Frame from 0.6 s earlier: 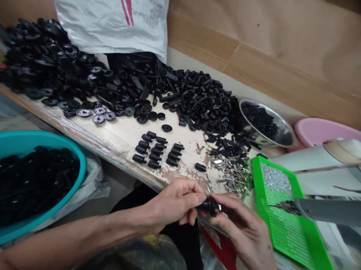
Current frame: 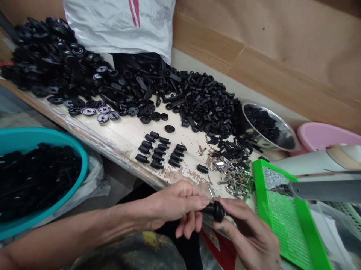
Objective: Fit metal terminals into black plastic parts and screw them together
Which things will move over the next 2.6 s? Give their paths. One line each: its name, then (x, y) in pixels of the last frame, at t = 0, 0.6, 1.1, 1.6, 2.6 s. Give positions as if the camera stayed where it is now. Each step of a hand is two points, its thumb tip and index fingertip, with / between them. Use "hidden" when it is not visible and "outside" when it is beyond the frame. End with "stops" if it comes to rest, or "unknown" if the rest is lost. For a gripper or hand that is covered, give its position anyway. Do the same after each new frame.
black plastic plug assembly: (215, 211) (224, 216) (217, 241) (187, 201) (178, 172)
left hand: (211, 202)/(210, 221) (216, 216)/(219, 228) (217, 243)/(216, 259) (185, 202)/(187, 210) (177, 170)/(179, 174)
right hand: (217, 222)/(219, 207) (223, 226)/(228, 208) (220, 245)/(226, 231) (197, 201)/(190, 188) (186, 172)/(180, 160)

